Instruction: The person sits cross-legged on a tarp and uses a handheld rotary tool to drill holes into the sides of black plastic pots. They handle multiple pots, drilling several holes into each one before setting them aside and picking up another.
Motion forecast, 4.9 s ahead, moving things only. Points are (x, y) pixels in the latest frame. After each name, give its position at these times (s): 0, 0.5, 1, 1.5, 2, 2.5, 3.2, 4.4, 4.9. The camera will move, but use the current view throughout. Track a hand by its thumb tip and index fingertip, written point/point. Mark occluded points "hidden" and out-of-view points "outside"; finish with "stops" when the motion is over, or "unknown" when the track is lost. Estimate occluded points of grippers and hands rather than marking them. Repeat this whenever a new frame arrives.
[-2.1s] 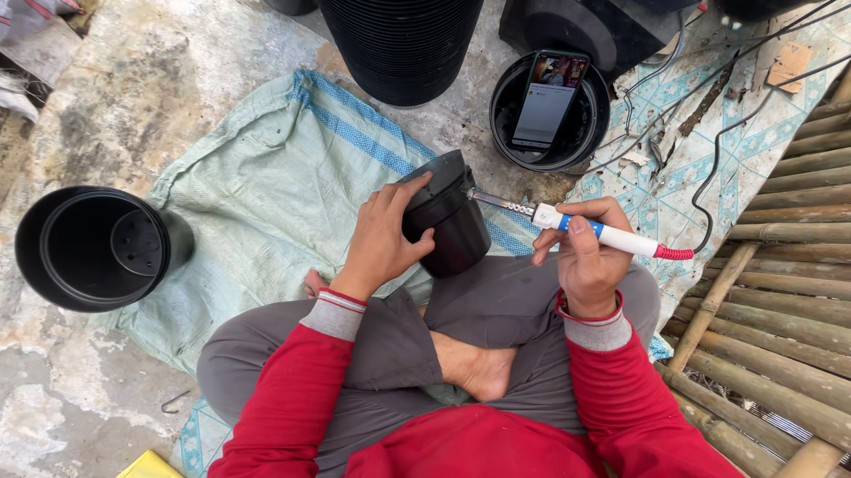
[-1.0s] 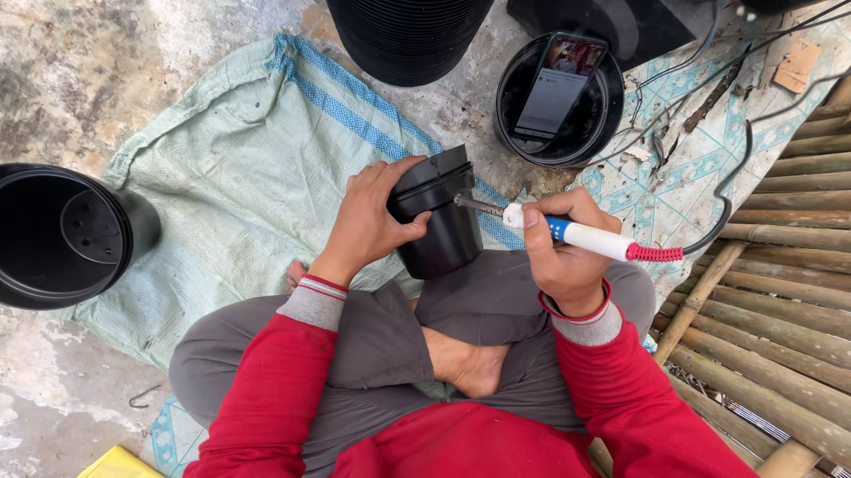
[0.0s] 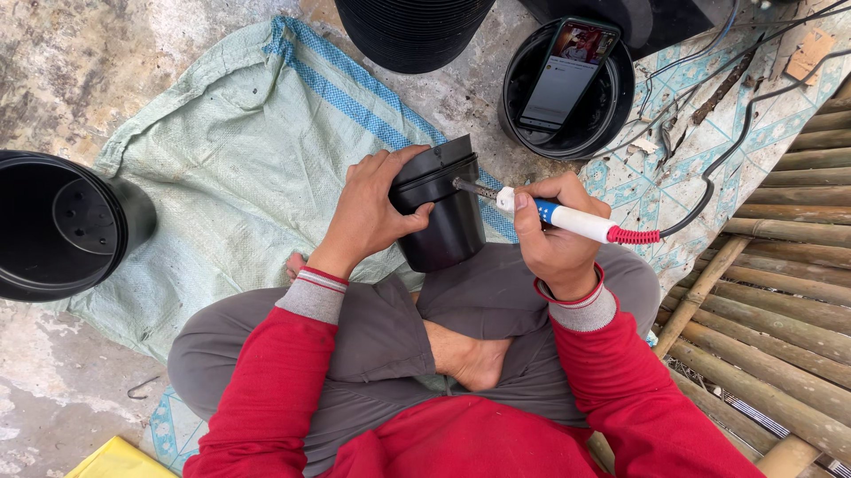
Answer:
white and blue soldering iron: (548, 211) (539, 192) (521, 193) (512, 197) (505, 202) (609, 158) (563, 163) (539, 221) (525, 213)
black plastic pot: (439, 206) (438, 207) (436, 207) (436, 207) (436, 206) (446, 247) (457, 246) (436, 226) (439, 229)
left hand: (429, 212)/(424, 148) (429, 212)/(426, 150) (426, 211)/(422, 149) (423, 212)/(421, 150) (422, 212)/(421, 150) (400, 249)/(399, 173) (443, 266)/(447, 203) (433, 223)/(423, 167) (437, 227)/(428, 171)
right hand: (521, 192)/(529, 197) (511, 177)/(521, 187) (495, 178)/(507, 186) (485, 184)/(498, 191) (481, 192)/(495, 198) (603, 146)/(585, 140) (549, 151)/(542, 153) (518, 204)/(519, 208) (500, 199)/(511, 211)

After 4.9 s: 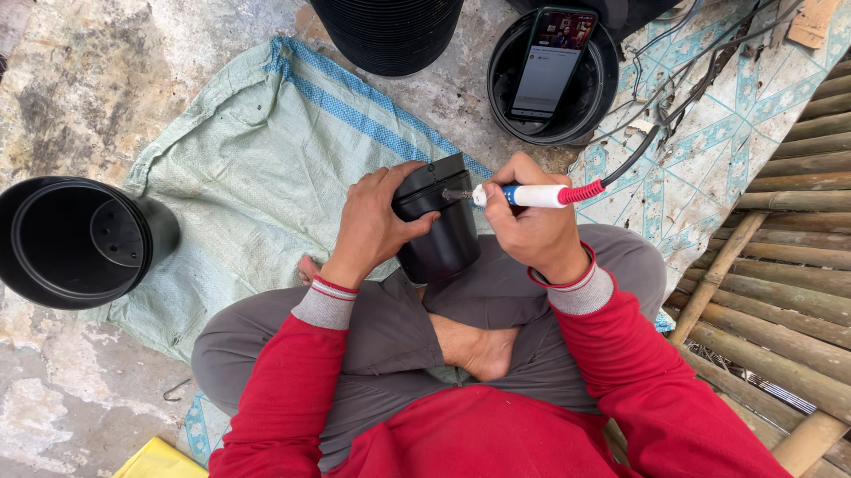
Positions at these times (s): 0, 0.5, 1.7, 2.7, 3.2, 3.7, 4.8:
white and blue soldering iron: (512, 195) (504, 196) (509, 210) (501, 156) (583, 175) (546, 217) (524, 210)
black plastic pot: (436, 220) (436, 220) (437, 213) (453, 244) (440, 225) stops
left hand: (434, 219)/(421, 166) (433, 219)/(421, 166) (433, 217)/(420, 163) (439, 269)/(433, 200) (436, 227)/(419, 177) (433, 221)/(422, 168) (435, 223)/(423, 168)
right hand: (487, 184)/(499, 194) (480, 187)/(493, 193) (495, 202)/(501, 205) (517, 150)/(493, 141) (567, 144)/(560, 165) (521, 188)/(530, 208) (493, 189)/(516, 205)

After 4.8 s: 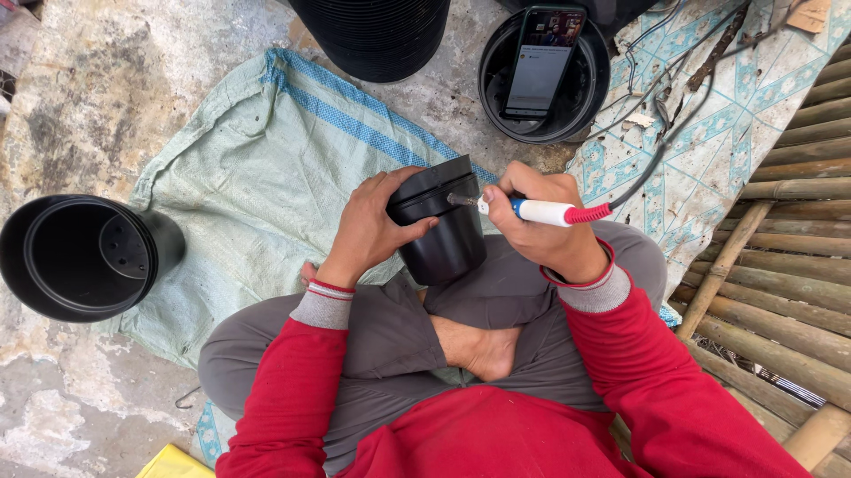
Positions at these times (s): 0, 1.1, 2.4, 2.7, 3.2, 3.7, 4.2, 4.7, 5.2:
white and blue soldering iron: (519, 208) (503, 208) (673, 164) (628, 142) (595, 138) (545, 153) (557, 149) (550, 155) (589, 149)
black plastic pot: (437, 222) (438, 223) (301, 260) outside outside (72, 284) stops
left hand: (433, 224)/(419, 170) (433, 227)/(422, 173) (236, 238)/(236, 186) outside (19, 286)/outside unknown
right hand: (487, 189)/(510, 203) (474, 195)/(498, 205) (681, 131)/(661, 160) (629, 107)/(617, 144) (581, 99)/(577, 125) (517, 122)/(515, 140) (521, 123)/(520, 137) (515, 126)/(521, 144) (581, 138)/(564, 119)

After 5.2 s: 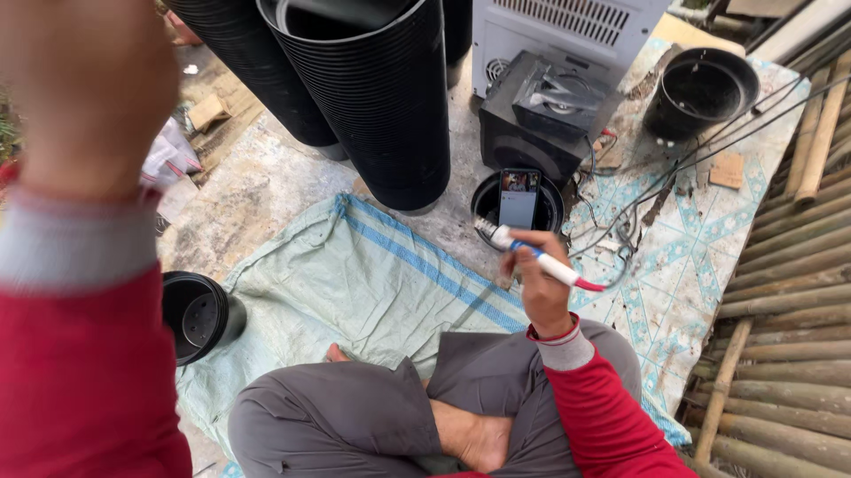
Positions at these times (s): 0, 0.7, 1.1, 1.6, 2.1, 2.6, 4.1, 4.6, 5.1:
white and blue soldering iron: (529, 252) (528, 265) (527, 278) (531, 268) (530, 278) (508, 302) (496, 298) (487, 299) (483, 301)
black plastic pot: (407, 172) (430, 313) (448, 322) (447, 319) (447, 320) (440, 317) (442, 320) stops
left hand: (164, 12)/outside (414, 328)/(390, 284) (439, 323)/(433, 284) (439, 321)/(432, 281) (439, 320)/(432, 280) (431, 318)/(431, 272) (434, 324)/(433, 278) stops
right hand: (520, 244)/(512, 234) (542, 271)/(523, 249) (510, 263)/(508, 271) (507, 267)/(512, 259) (509, 272)/(512, 274) (487, 286)/(500, 299) (476, 285)/(487, 296) (468, 287)/(480, 295) (464, 289)/(477, 297)

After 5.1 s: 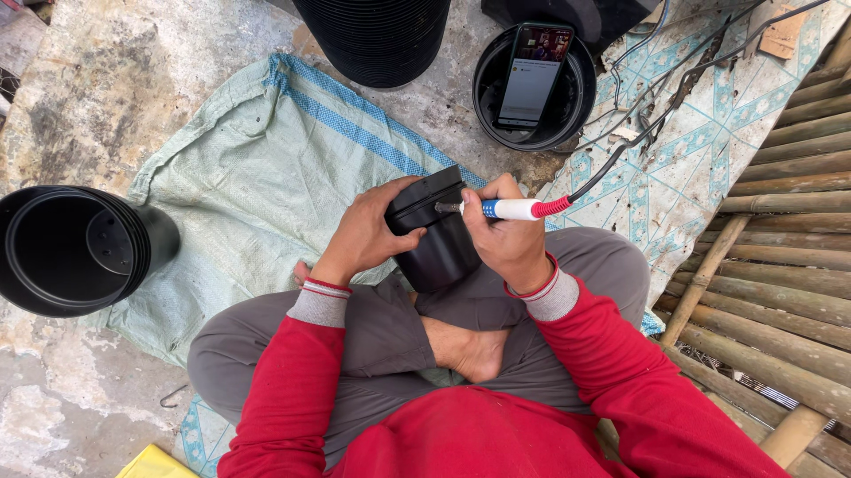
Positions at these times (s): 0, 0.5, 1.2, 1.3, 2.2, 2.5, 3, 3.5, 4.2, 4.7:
white and blue soldering iron: (489, 208) (486, 209) (572, 198) (571, 160) (540, 188) (535, 214) (517, 214) (513, 212) (499, 209) (493, 211)
left hand: (421, 236)/(417, 178) (420, 237)/(418, 178) (413, 238)/(411, 180) (401, 250)/(401, 187) (433, 246)/(424, 189) (421, 226)/(410, 175) stops
right hand: (465, 193)/(481, 203) (462, 194)/(478, 203) (543, 174)/(546, 181) (553, 142)/(546, 146) (522, 175)/(519, 172) (515, 199)/(512, 199) (494, 198)/(494, 201) (491, 197)/(493, 200) (478, 196)/(486, 200) (472, 199)/(480, 203)

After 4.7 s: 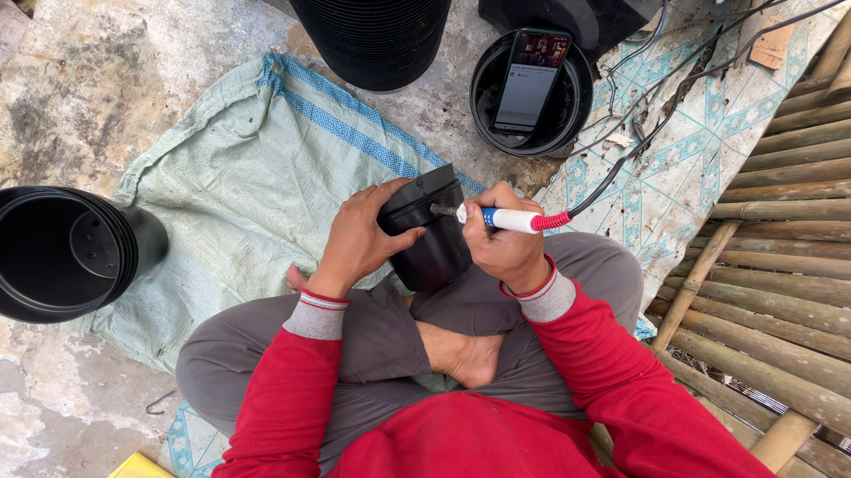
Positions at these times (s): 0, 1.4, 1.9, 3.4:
white and blue soldering iron: (489, 216) (479, 228) (529, 149) (519, 220)
black plastic pot: (425, 230) (424, 230) (441, 248) (430, 234)
left hand: (419, 234)/(409, 181) (422, 235)/(410, 181) (381, 252)/(377, 180) (424, 234)/(411, 183)
right hand: (469, 204)/(476, 208) (464, 215)/(472, 218) (540, 140)/(515, 141) (500, 207)/(498, 207)

